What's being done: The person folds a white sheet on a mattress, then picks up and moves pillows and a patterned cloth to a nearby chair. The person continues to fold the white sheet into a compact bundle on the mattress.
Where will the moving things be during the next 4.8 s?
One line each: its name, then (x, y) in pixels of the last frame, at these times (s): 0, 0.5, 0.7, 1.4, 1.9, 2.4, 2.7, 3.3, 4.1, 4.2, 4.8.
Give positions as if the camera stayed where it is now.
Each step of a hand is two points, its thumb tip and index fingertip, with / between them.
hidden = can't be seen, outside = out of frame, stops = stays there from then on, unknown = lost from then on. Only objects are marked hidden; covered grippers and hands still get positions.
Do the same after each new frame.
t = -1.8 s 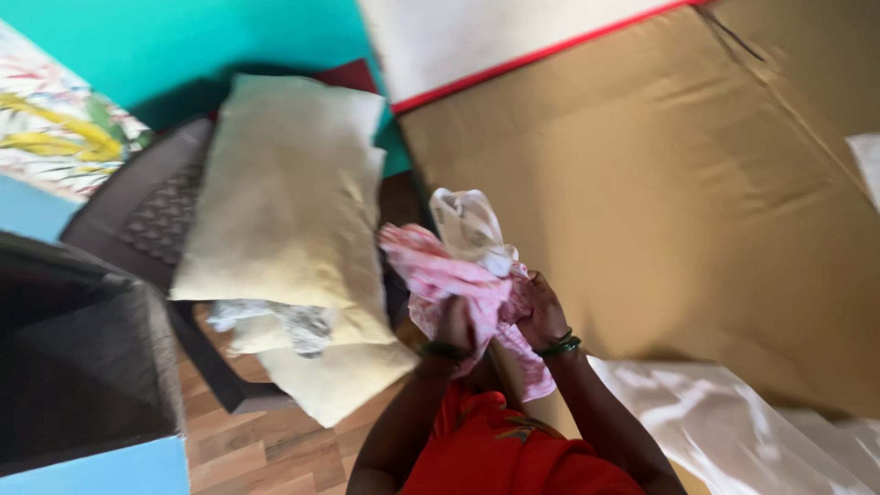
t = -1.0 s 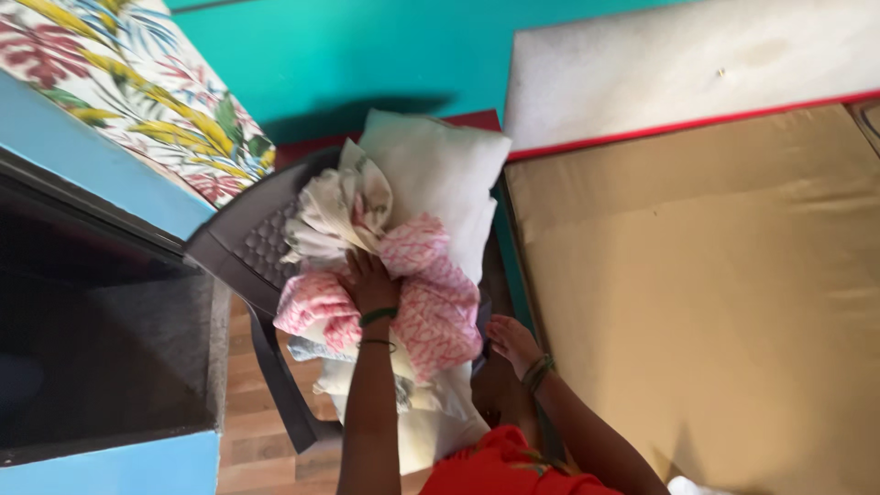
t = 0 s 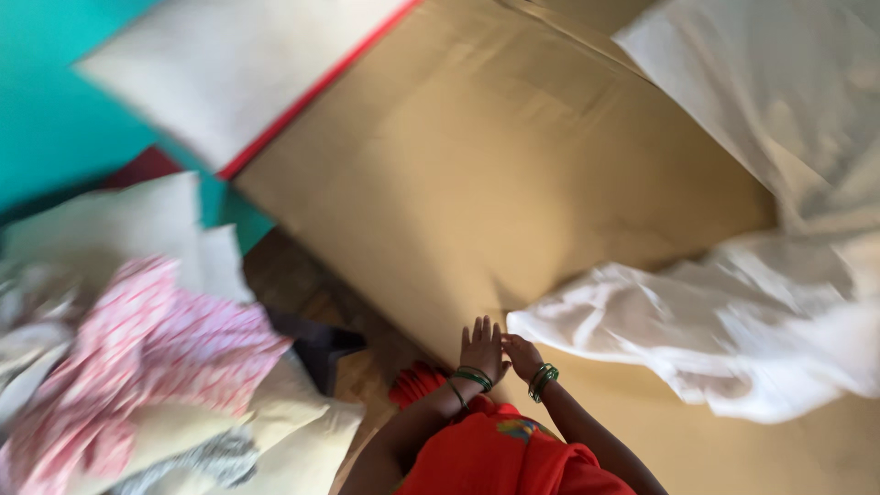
white bed sheet: (784, 261) (841, 282) (844, 279) (858, 287) outside outside outside outside outside outside outside
left hand: (507, 363)/(494, 322) (526, 369)/(515, 343) (524, 354)/(511, 328) (563, 395)/(564, 394) (663, 445)/(677, 430) (738, 451)/(738, 425) (712, 363)/(665, 312) (709, 475)/(711, 463) (668, 438)/(673, 433) (686, 470)/(677, 462) outside/(651, 490)
right hand: (498, 337)/(492, 330) (559, 380)/(558, 379) (561, 381)/(558, 381) (547, 396)/(589, 375) (672, 447)/(662, 427) outside outside (689, 472)/(716, 457) outside outside outside

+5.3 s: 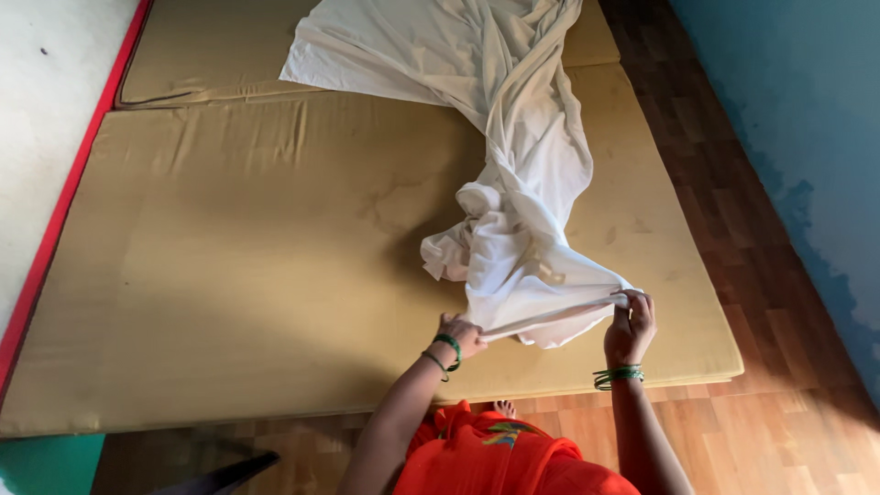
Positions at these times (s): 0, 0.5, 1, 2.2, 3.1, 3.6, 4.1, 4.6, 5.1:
left hand: (485, 341)/(481, 336) (539, 337)/(527, 329) (496, 346)/(493, 343) (430, 267)/(424, 265) (486, 316)/(482, 311) (454, 288)/(456, 292) (505, 317)/(501, 300) (361, 309)/(352, 308) (424, 286)/(423, 270)
right hand: (622, 298)/(619, 294) (543, 337)/(541, 323) (647, 298)/(645, 290) (558, 311)/(559, 306) (518, 340)/(515, 311) (564, 282)/(553, 278) (503, 316)/(503, 315) (635, 280)/(627, 299) (622, 276)/(628, 272)

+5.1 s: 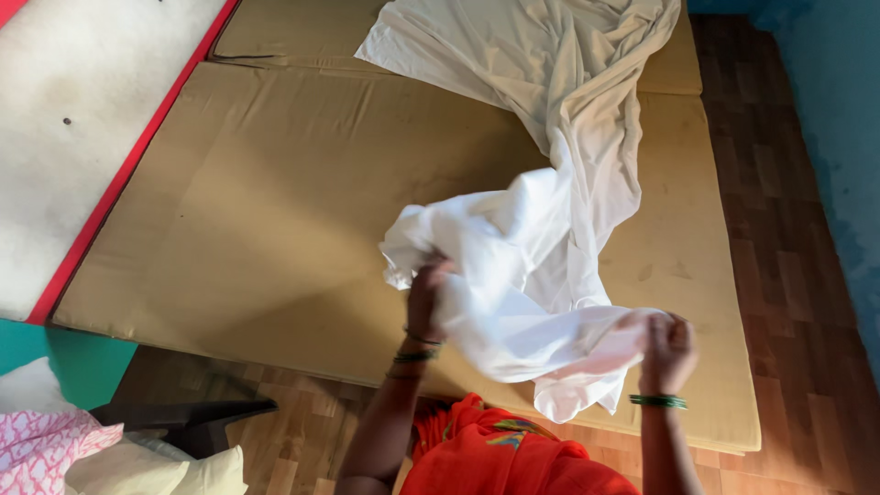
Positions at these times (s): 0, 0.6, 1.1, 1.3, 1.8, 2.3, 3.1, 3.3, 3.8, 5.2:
white bed sheet: (580, 172) (570, 167) (569, 171) (565, 170) (569, 172) (572, 184) (540, 182) (538, 182) (514, 187) (510, 188)
left hand: (446, 281)/(449, 265) (455, 312)/(455, 303) (387, 277)/(388, 272) (409, 278)/(404, 263) (446, 342)/(459, 320) (479, 279)/(482, 283) (373, 275)/(385, 283) (408, 303)/(415, 306) (299, 288)/(313, 278) (365, 286)/(380, 284)
right hand: (652, 316)/(660, 314) (500, 364)/(502, 372) (542, 341)/(541, 329) (539, 325)/(545, 296) (498, 340)/(504, 318) (470, 371)/(464, 352) (460, 313)/(444, 294) (451, 294)/(440, 287) (429, 293)/(418, 288) (468, 303)/(470, 297)

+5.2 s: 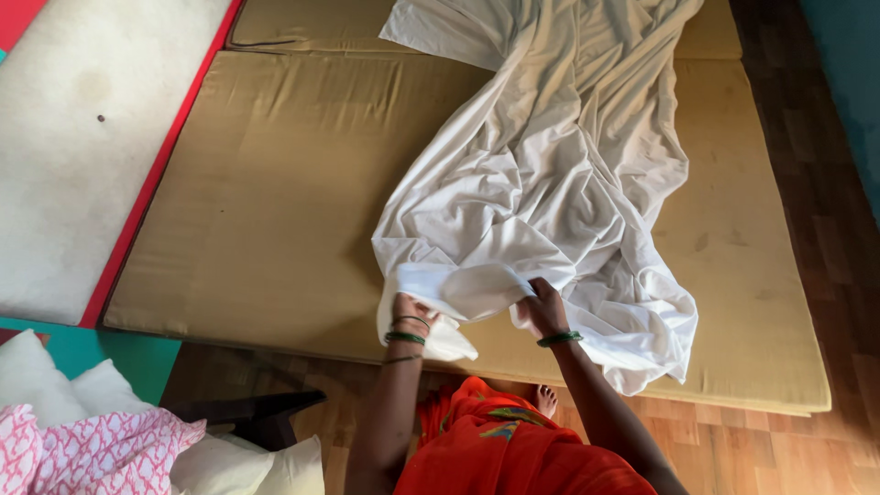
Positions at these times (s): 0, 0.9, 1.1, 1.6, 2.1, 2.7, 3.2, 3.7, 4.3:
left hand: (409, 282)/(423, 279) (440, 287)/(444, 284) (443, 287)/(452, 284) (461, 299)/(458, 293) (382, 276)/(389, 263) (510, 323)/(512, 315) (504, 306)/(500, 274) (518, 305)/(519, 298) (588, 327)/(585, 321)
right hand: (520, 295)/(521, 288) (500, 339)/(514, 308) (487, 350)/(495, 317) (483, 325)/(490, 293) (534, 353)/(539, 351) (526, 339)/(534, 329) (565, 332)/(570, 329) (582, 345)/(587, 333) (606, 322)/(600, 303)

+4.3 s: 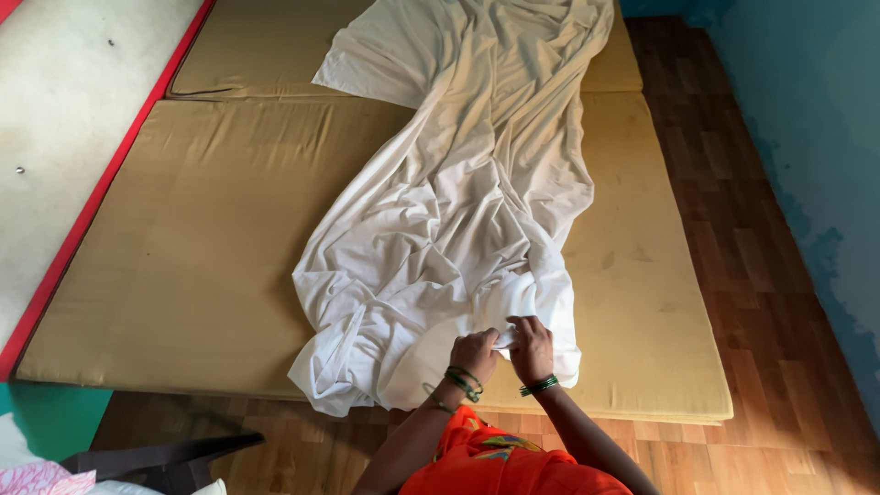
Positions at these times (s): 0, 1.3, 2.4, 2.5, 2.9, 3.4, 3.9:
left hand: (499, 346)/(496, 340) (496, 342)/(497, 330) (502, 343)/(502, 336) (510, 357)/(509, 347) (489, 368)/(489, 354) (477, 370)/(477, 360) (486, 374)/(481, 370)
right hand: (516, 341)/(509, 322) (500, 344)/(504, 329) (517, 358)/(532, 314) (507, 357)/(532, 310) (663, 326)/(651, 318) (524, 392)/(535, 364) (532, 353)/(537, 335)

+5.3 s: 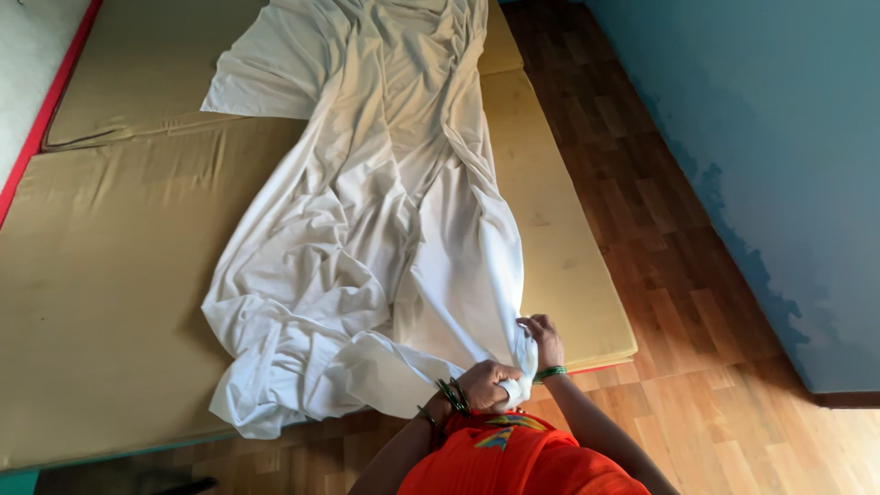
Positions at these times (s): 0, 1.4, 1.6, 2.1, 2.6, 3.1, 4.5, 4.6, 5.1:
white bed sheet: (385, 199) (418, 194) (408, 192) (395, 192) (382, 201) (372, 201) (340, 189) (338, 197) (349, 206)
left hand: (516, 388)/(524, 389) (499, 332)/(493, 315) (431, 332)/(427, 326) (380, 355)/(378, 354) (355, 387)/(350, 381) (307, 371)/(301, 361) (259, 370)/(263, 360) (265, 391)/(273, 378) (251, 360)/(249, 358)
right hand: (524, 331)/(517, 318) (504, 331)/(498, 322) (519, 304)/(511, 295) (449, 344)/(452, 313) (399, 337)/(394, 328) (370, 346)/(365, 310) (289, 338)/(279, 327) (300, 335)/(291, 322) (374, 316)/(372, 299)

